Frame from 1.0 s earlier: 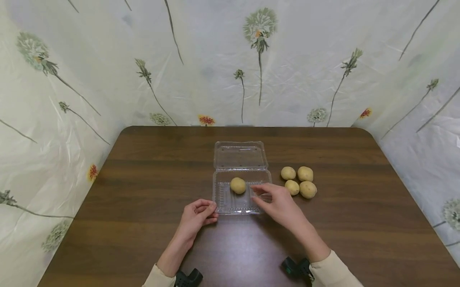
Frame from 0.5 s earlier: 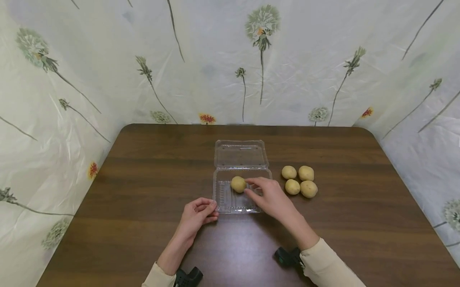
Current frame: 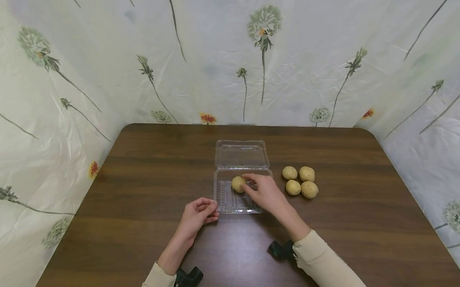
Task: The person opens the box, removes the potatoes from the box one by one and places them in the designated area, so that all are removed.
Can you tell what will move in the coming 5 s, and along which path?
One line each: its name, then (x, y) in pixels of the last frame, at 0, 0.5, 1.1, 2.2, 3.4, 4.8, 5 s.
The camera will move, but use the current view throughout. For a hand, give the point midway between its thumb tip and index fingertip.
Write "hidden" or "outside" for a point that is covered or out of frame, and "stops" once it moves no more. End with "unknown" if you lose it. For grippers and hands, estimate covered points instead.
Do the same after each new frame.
round yellow potato: (239, 184) (239, 185) (236, 189) (245, 190) (267, 196) (286, 202) (287, 203)
right hand: (249, 179) (248, 177) (241, 184) (252, 185) (275, 191) (293, 195) (295, 197)

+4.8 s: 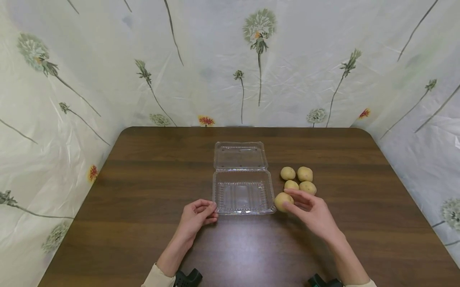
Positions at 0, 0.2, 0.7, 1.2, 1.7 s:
round yellow potato: (284, 202) (285, 203) (291, 206) (296, 209) (299, 207)
right hand: (291, 195) (293, 197) (299, 199) (303, 202) (306, 200)

